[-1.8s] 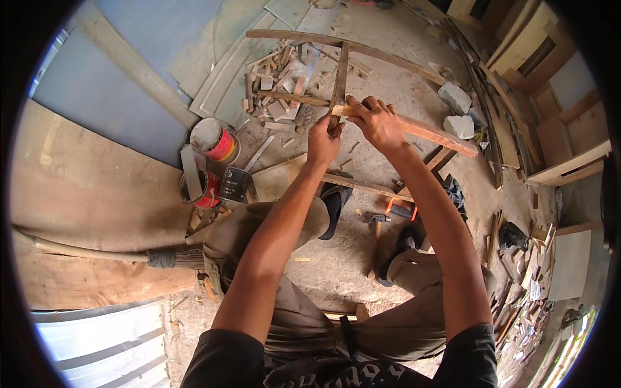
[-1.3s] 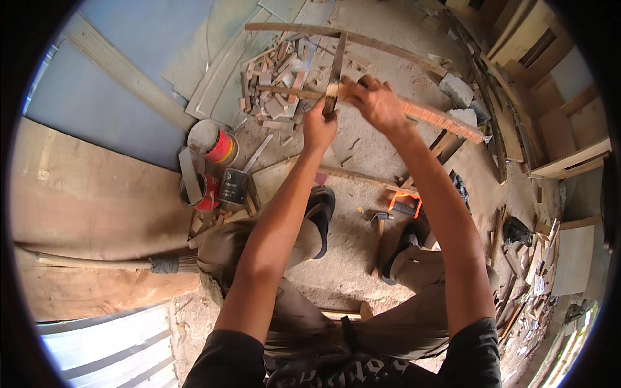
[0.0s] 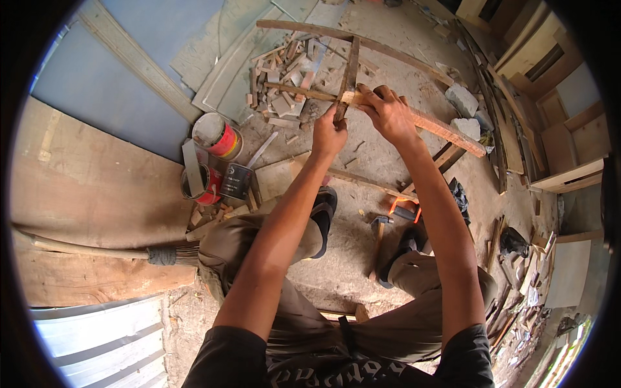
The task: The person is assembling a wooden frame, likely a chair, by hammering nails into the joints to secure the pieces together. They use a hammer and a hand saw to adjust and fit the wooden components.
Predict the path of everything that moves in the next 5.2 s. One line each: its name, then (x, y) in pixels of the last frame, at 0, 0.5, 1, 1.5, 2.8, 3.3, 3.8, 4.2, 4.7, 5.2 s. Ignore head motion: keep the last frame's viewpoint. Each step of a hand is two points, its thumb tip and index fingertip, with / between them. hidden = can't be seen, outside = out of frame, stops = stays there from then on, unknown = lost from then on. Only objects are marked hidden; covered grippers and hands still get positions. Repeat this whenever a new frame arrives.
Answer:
wooden chair frame: (349, 78) (351, 83) (348, 83) (347, 67) (347, 92) (351, 91) (352, 88) (357, 89) (348, 90) (348, 92)
claw hammer with wooden handle: (377, 244) (377, 244) (377, 244) (377, 244) (377, 244) (380, 236) (376, 183) (360, 133) (363, 128) (413, 130)
left hand: (343, 119)/(343, 101) (348, 125)/(346, 109) (344, 126)/(343, 110) (351, 98)/(346, 86) (355, 94)/(353, 103) (359, 98)/(366, 108) (357, 94)/(362, 101) (361, 97)/(365, 105) (351, 97)/(354, 103) (350, 97)/(352, 103)
right hand: (363, 107)/(361, 87) (363, 117)/(362, 95) (363, 120)/(355, 97) (378, 87)/(355, 66) (377, 185)/(395, 161) (371, 246)/(381, 248) (377, 208)/(375, 211) (381, 162)/(384, 170) (372, 164)/(379, 168) (404, 154)/(398, 168)

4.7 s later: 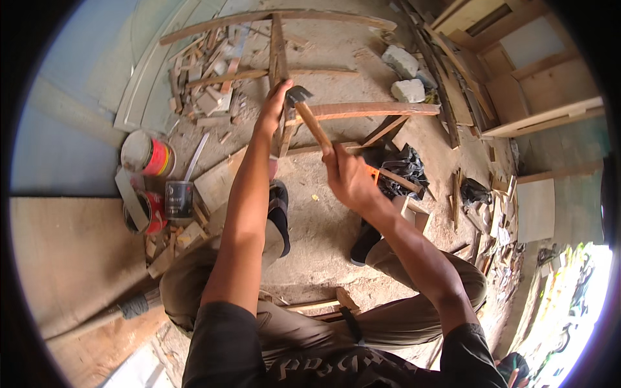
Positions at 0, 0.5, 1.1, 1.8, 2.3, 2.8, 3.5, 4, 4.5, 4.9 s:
wooden chair frame: (281, 73) (283, 76) (302, 75) (300, 69) (270, 63) (284, 58) (285, 54) (289, 47) (307, 57) (297, 88)
claw hammer with wooden handle: (314, 126) (376, 121) (339, 231) (345, 225) (343, 232) (341, 239) stops
left hand: (286, 79)/(290, 86) (286, 80)/(288, 87) (315, 112)/(304, 88) (328, 42)/(330, 25) (294, 13)/outside (304, 17)/(295, 25) (303, 40)/(299, 48) (302, 61)/(297, 78) (318, 93)/(311, 100) (299, 145)/(280, 130)
right hand: (325, 157)/(333, 158) (362, 142)/(354, 155) (334, 241)/(339, 236) (325, 214)/(336, 210) (341, 164)/(357, 163) (384, 80)/(400, 71) (385, 75)/(395, 69) (386, 89)/(392, 82) (388, 112)/(398, 106) (372, 152)/(379, 143)

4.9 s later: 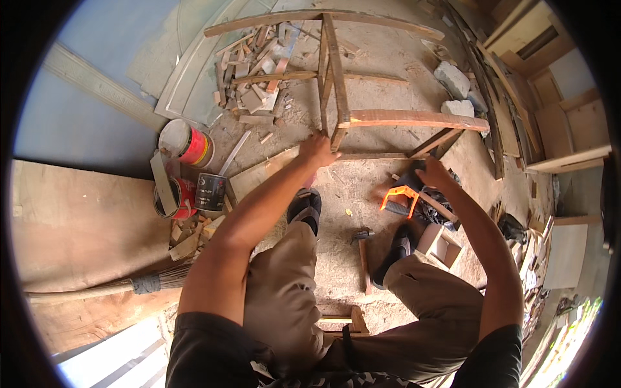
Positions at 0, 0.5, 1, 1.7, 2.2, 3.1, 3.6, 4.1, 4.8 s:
claw hammer with wooden handle: (364, 258) (364, 258) (364, 258) (364, 258) (364, 258) (364, 258) (361, 247) stops
small metal nail: hidden hidden hidden hidden hidden (328, 188) (340, 104) stops
left hand: (339, 154)/(322, 136) (315, 175)/(315, 158) (331, 218)/(328, 213) (329, 211)/(325, 202) (355, 210)/(352, 201) (323, 186)/(324, 178) (340, 98)/(340, 93) (336, 100)/(335, 95) (338, 103)/(335, 97)
right hand: (414, 171)/(423, 163) (366, 216)/(375, 209) (401, 216)/(406, 220) (431, 207)/(432, 205) (434, 193)/(429, 200) (343, 207)/(338, 210) (351, 250)/(364, 245) stops

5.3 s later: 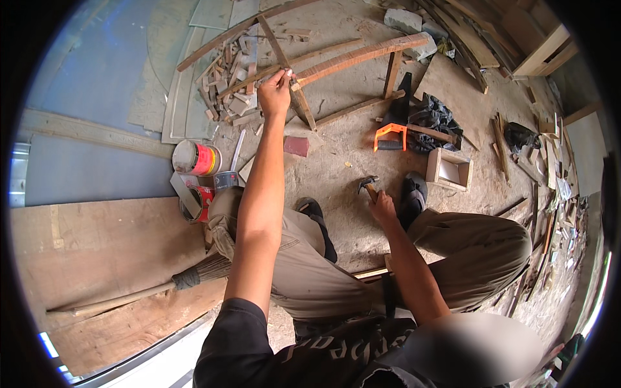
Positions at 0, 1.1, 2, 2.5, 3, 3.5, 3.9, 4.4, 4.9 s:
claw hammer with wooden handle: (375, 195) (374, 195) (326, 100) (288, 67) (286, 68) (284, 71) stops
right hand: (369, 200)/(378, 194) (366, 197)/(375, 195) (333, 112)/(335, 116) (314, 82)/(323, 82) (313, 83)/(323, 83) (312, 86)/(321, 84) stops

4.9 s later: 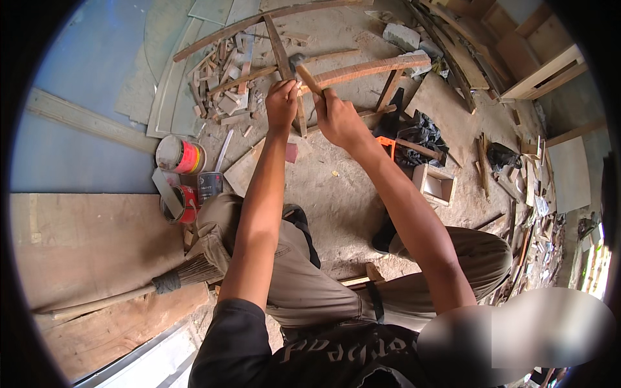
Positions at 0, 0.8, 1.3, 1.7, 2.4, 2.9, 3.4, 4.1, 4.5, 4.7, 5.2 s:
claw hammer with wooden handle: (310, 81) (317, 83) (312, 88) (318, 76) (312, 84) (336, 97) (333, 99) (344, 98) (327, 107) (356, 95) (322, 100)
left hand: (297, 85)/(296, 82) (298, 87)/(296, 83) (298, 88)/(296, 84) (298, 88)/(295, 85) (298, 91)/(297, 87) (285, 83)/(296, 82) (296, 63)/(303, 76) (285, 73)/(303, 79) stops
right hand: (318, 99)/(327, 95) (323, 100)/(331, 104) (319, 100)/(328, 98) (322, 98)/(331, 96) (320, 104)/(330, 100) (333, 117)/(342, 122) (330, 122)/(331, 124) (330, 120)/(340, 116) (331, 130)/(338, 124) (334, 122)/(344, 112) (326, 124)/(335, 126)

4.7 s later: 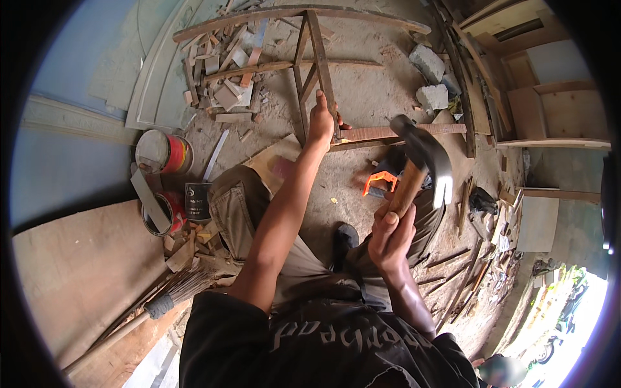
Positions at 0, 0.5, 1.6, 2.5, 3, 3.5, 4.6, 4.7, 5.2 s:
wooden chair frame: (325, 83) (323, 83) (317, 88) (322, 88) (323, 89) (319, 84) (308, 76) (307, 81) (313, 84)
claw hammer with wooden handle: (409, 184) (366, 164) (363, 164) (376, 146) (365, 153) (379, 142) (362, 149) (354, 151) (347, 157)
left hand: (319, 92)/(336, 102) (314, 89)/(331, 103) (307, 85)/(324, 97) (314, 86)/(332, 104) (310, 84)/(327, 98) (312, 86)/(329, 96) (303, 83)/(317, 87) (301, 84)/(314, 89) (301, 89)/(319, 102)
right hand: (382, 209)/(389, 193) (365, 195)/(372, 196) (360, 196)/(368, 196) (377, 180)/(385, 180) (371, 181)/(381, 181) (368, 181)/(377, 179) (363, 180)/(371, 179) (360, 181)/(370, 180) (350, 189)/(361, 184)

